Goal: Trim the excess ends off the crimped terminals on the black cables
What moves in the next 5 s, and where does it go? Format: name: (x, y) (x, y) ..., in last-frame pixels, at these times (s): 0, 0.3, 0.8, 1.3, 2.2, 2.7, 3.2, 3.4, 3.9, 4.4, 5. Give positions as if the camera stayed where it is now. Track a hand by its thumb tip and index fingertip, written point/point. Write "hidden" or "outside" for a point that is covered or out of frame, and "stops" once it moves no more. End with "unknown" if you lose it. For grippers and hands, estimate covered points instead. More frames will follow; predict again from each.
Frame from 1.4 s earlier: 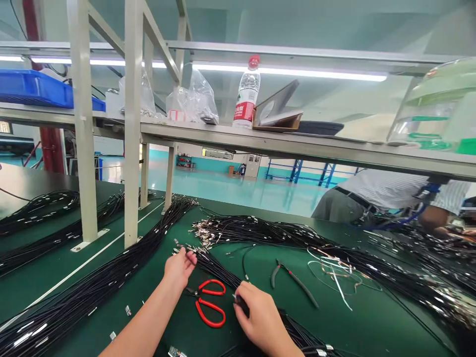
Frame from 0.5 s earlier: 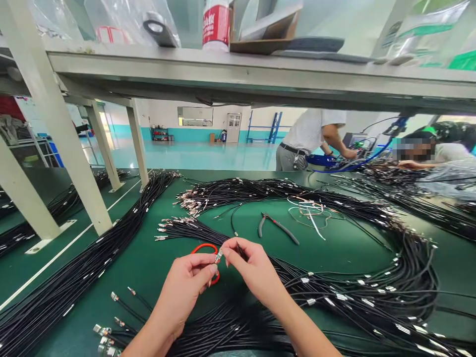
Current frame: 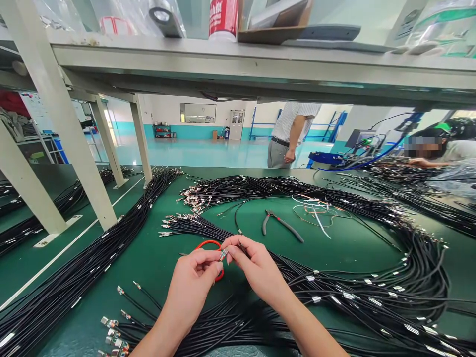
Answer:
black cable with metal terminal: (220, 258) (220, 258) (221, 258) (217, 254) (215, 259) (209, 249) (215, 254) (215, 255) (220, 256) stops
left hand: (227, 261)/(231, 253) (226, 261)/(229, 254) (222, 260)/(225, 250) (219, 256)/(220, 255) (219, 259)/(225, 276) (212, 252)/(217, 254) (219, 256)/(223, 263) (218, 257)/(222, 266) (222, 261)/(223, 272) stops
right hand: (228, 245)/(222, 250) (227, 244)/(223, 254) (230, 244)/(224, 251) (249, 230)/(245, 228) (225, 247)/(224, 260) (231, 246)/(226, 248) (226, 258)/(216, 238) (226, 259)/(215, 240) (228, 257)/(217, 246) stops

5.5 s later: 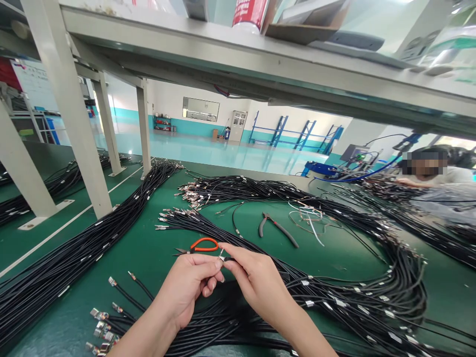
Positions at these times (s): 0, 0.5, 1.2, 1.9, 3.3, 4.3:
red-handled scissors: (202, 247) (202, 247) (202, 247) (202, 247) (250, 269) (247, 281)
black cable with metal terminal: (220, 256) (223, 258) (226, 261) (221, 260) (206, 265) (209, 263)
left hand: (225, 261)/(226, 271) (228, 263)/(233, 272) (227, 262)/(229, 265) (234, 265)/(236, 269) (225, 262)/(228, 277) (226, 272)/(227, 276)
right hand: (230, 259)/(216, 246) (233, 247)/(226, 248) (235, 248)/(237, 261) (235, 249)/(238, 263) (232, 260)/(242, 259) (234, 284)/(243, 276)

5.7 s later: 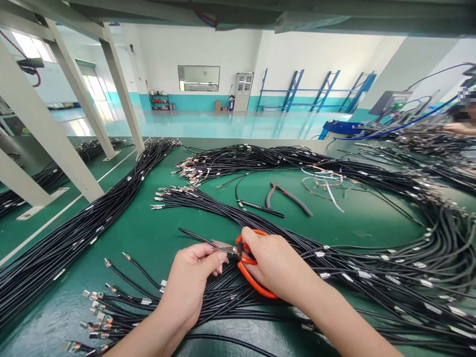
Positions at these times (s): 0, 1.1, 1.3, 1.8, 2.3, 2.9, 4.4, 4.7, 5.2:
red-handled scissors: (249, 260) (257, 253) (257, 255) (259, 251) (262, 247) (261, 247) (240, 245) (250, 223) (256, 223)
black cable with metal terminal: (205, 241) (219, 241) (223, 249) (225, 250) (228, 249) (228, 249) hidden hidden hidden
left hand: (228, 252)/(226, 260) (223, 248)/(229, 237) (222, 248)/(233, 246) (228, 252)/(233, 254) (233, 256)/(236, 243) (232, 254)/(230, 255) (171, 292)/(177, 302) (182, 284)/(180, 298) (194, 234)/(199, 242)
right hand: (247, 255)/(248, 255) (230, 245)/(237, 254) (230, 249)/(238, 257) (234, 246)/(242, 255) (239, 236)/(249, 252) (239, 237)/(249, 252) (245, 245)/(237, 246) (254, 222)/(245, 219) (255, 224)/(249, 218)

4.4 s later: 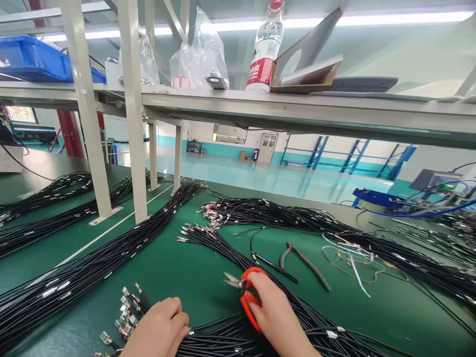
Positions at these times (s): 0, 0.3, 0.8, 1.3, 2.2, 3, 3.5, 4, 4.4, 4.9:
red-handled scissors: (248, 293) (260, 276) (266, 276) (264, 275) (261, 298) (279, 296) (272, 290) (272, 294) (274, 294) (270, 298)
black cable with metal terminal: hidden hidden hidden hidden (212, 247) (247, 283) (245, 288) stops
left hand: (184, 319)/(185, 332) (194, 314)/(190, 328) (210, 271)/(212, 279) (180, 331)/(190, 341) (210, 236)/(213, 242) (256, 290)/(256, 297) (247, 291)/(248, 291) (246, 290)/(246, 281) (247, 292)/(246, 289) (250, 295)/(248, 302)
right hand: (254, 295)/(246, 293) (265, 276)/(256, 271) (265, 277)/(260, 270) (262, 271)/(259, 266) (255, 295)/(259, 299) (255, 275)/(261, 278) (252, 272)/(258, 276) (251, 276)/(258, 277) (251, 276)/(259, 279) (246, 283)/(257, 284)

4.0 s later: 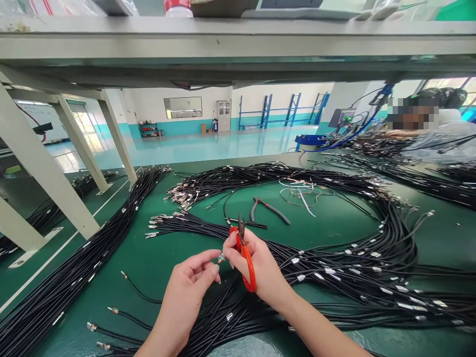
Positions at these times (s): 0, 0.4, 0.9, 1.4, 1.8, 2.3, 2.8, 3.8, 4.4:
red-handled scissors: (245, 256) (246, 255) (243, 261) (243, 261) (244, 259) (243, 263) (240, 267) (242, 261) (240, 257)
left hand: (222, 263)/(222, 252) (223, 264)/(223, 260) (226, 266)/(226, 273) (224, 263)/(224, 273) (220, 267)/(226, 265) (224, 268)/(228, 274) (219, 271)/(231, 270) (218, 267)/(227, 266) (217, 262)/(219, 262)
right hand: (223, 248)/(230, 246) (223, 248)/(232, 247) (220, 258)/(230, 253) (219, 256)/(227, 253) (222, 251)/(231, 252) (222, 258)/(229, 258) (225, 258)/(231, 263) (222, 253)/(229, 253) (220, 248)/(227, 249)

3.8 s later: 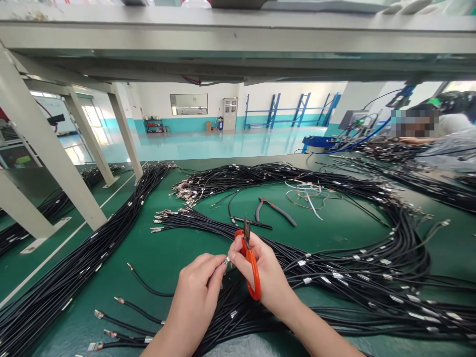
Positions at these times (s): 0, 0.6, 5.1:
red-handled scissors: (249, 260) (248, 256) (224, 246)
right hand: (229, 251)/(237, 251) (227, 245)/(234, 247) (225, 258)/(225, 248)

